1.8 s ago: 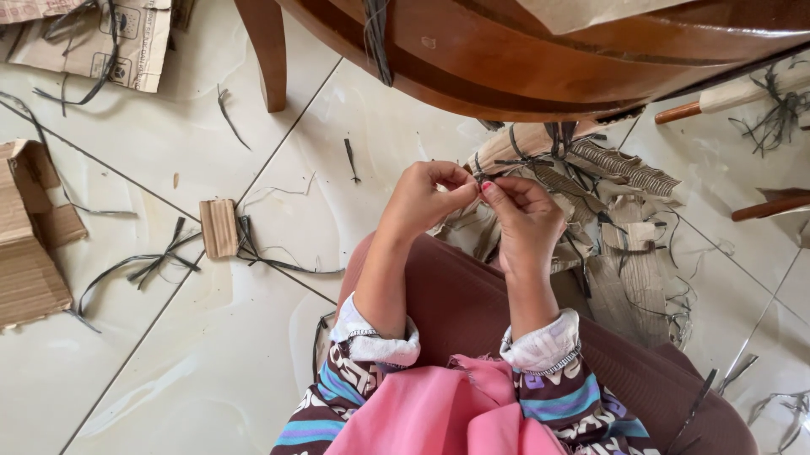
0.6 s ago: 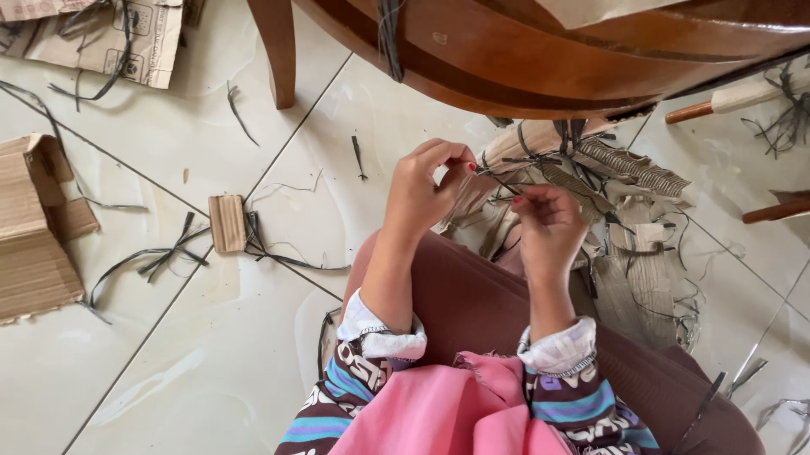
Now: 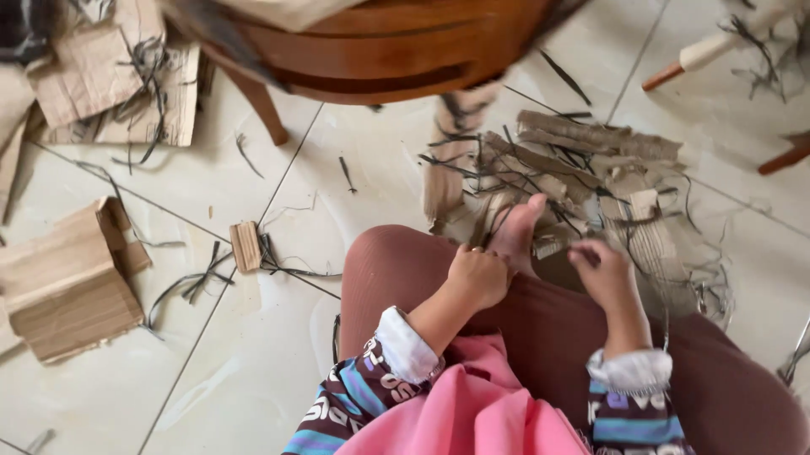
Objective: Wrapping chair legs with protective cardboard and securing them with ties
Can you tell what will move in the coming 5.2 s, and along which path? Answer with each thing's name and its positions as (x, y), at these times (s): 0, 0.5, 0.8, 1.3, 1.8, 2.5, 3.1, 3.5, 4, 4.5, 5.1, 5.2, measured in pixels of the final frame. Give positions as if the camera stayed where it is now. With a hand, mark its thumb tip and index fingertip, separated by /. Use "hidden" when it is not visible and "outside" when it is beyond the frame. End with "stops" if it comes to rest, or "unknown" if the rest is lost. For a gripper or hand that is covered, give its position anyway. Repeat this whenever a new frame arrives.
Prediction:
black plastic tie: hidden (552, 214) (568, 207) (481, 190) (443, 155) (450, 190) (452, 199) (446, 197) (440, 195) (442, 197) (440, 186) (439, 180)
left hand: (498, 269)/(495, 265) (497, 254)/(492, 247) (421, 189)/(404, 172) (431, 169)/(430, 168) (434, 164)/(394, 129) (428, 190)/(424, 188) (444, 201)/(457, 185) (446, 197)/(458, 195) (436, 187)/(442, 182) (426, 176)/(427, 192) (405, 166)/(421, 179) (395, 164)/(410, 179)
right hand: (573, 257)/(575, 245) (556, 230)/(549, 220) (568, 212)/(574, 203) (514, 174)/(516, 167) (470, 153)/(475, 162) (476, 196)/(475, 192) (451, 209)/(450, 204) (447, 190)/(442, 183) (467, 194)/(450, 199) (452, 203)/(446, 203) (459, 199)/(456, 197) (475, 195)/(469, 192)

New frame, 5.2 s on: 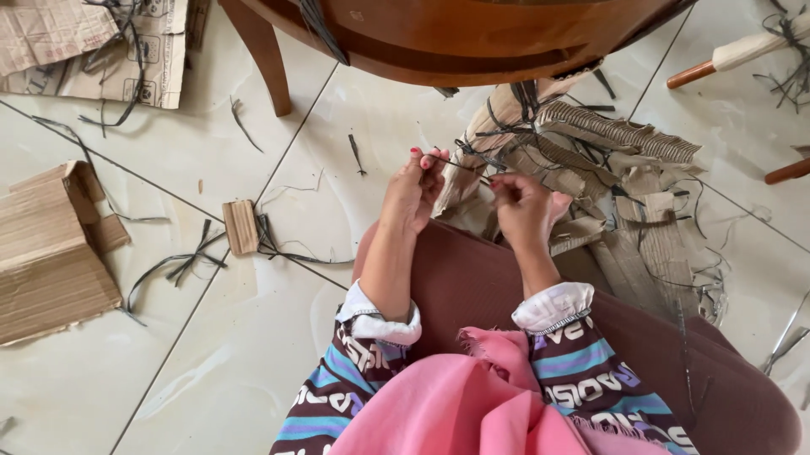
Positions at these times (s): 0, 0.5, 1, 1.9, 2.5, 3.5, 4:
black plastic tie: (461, 167) (469, 185) (458, 196) (462, 178) (458, 177) (457, 174) (473, 175)
left hand: (415, 146)/(430, 163) (460, 170)/(456, 177) (467, 181)/(468, 176) (461, 185)/(460, 179) (455, 181)/(454, 176) (454, 175)/(454, 176) (438, 166)/(439, 167)
right hand: (495, 185)/(490, 182) (485, 198)/(481, 191) (454, 207)/(455, 207) (468, 179)/(469, 177) (461, 180)/(459, 172) (464, 173)/(464, 175) (509, 195)/(509, 192)

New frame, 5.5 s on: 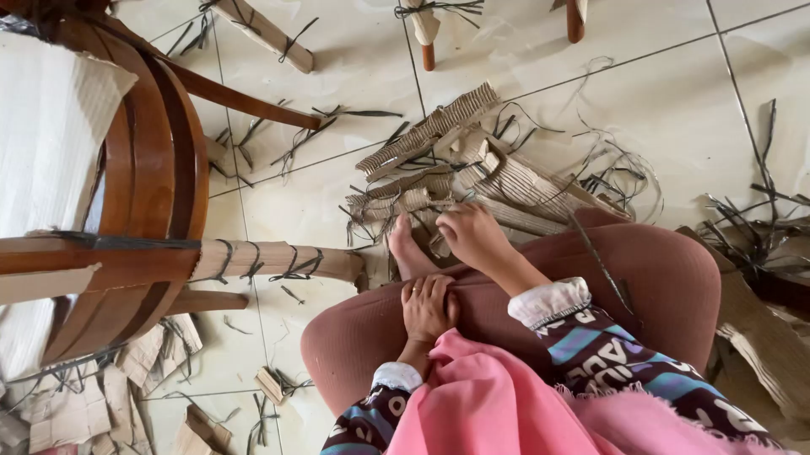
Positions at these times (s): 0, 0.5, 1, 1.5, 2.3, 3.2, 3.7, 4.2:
black plastic tie: hidden hidden (497, 191) (413, 227) (415, 268) (348, 248) (318, 251) (358, 256)
left hand: (455, 297)/(452, 283) (454, 296)/(449, 282) (453, 296)/(448, 283) (454, 294)/(449, 281) (377, 323)/(357, 306) (306, 276)/(301, 270) (295, 267)/(308, 254) (341, 272)/(341, 269)
right hand: (446, 227)/(443, 225) (460, 238)/(465, 216) (476, 226)/(494, 194) (425, 226)/(416, 225) (421, 266)/(418, 260) (384, 220)/(386, 212) (345, 235)/(351, 235) (368, 238)/(366, 238)

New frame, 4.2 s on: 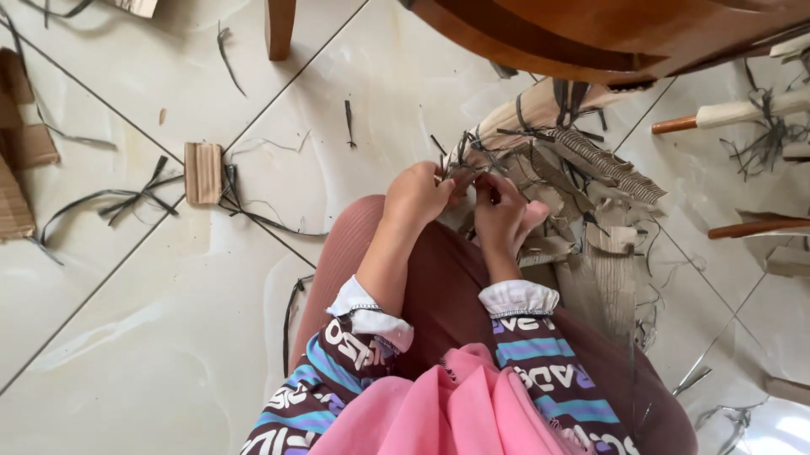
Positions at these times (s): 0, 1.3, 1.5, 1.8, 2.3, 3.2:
black plastic tie: (466, 183) (453, 203) (457, 202) (460, 195) (457, 200) (469, 171)
left hand: (452, 183)/(439, 174) (452, 199)/(458, 195) (450, 198)/(453, 194) (450, 189)/(445, 194) (456, 191)/(451, 192) (459, 177)/(452, 186)
right hand: (484, 178)/(482, 175) (454, 207)/(456, 199) (460, 205)/(463, 198) (470, 196)/(469, 196) (456, 199)/(462, 201) (481, 176)/(486, 179)

